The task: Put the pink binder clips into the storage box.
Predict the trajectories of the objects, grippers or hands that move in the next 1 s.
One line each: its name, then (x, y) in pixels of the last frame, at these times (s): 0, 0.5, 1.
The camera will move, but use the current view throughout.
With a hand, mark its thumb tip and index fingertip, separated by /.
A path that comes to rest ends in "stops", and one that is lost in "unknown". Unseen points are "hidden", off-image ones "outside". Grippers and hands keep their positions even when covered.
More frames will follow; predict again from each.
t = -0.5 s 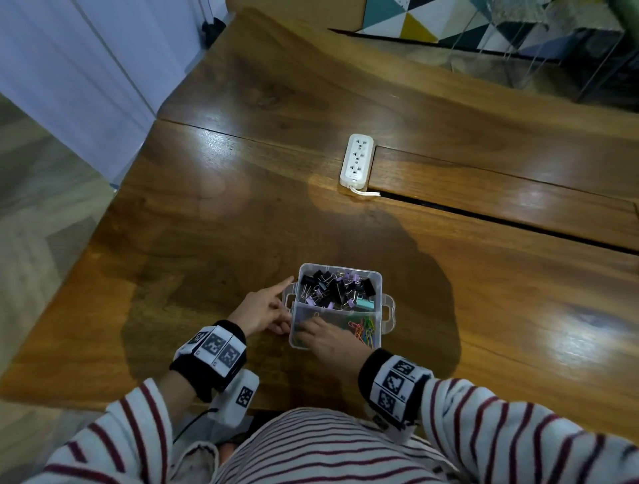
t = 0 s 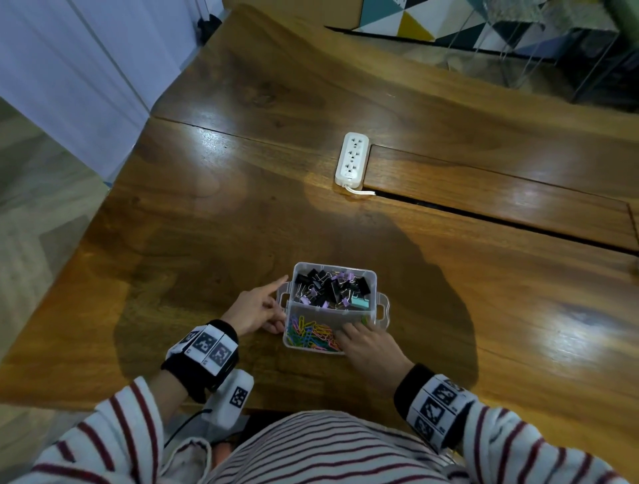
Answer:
left hand: (284, 312)/(287, 272) (284, 309)/(286, 308) (290, 308)/(290, 310)
right hand: (347, 349)/(336, 328) (386, 310)/(382, 322) (386, 311)/(377, 320)

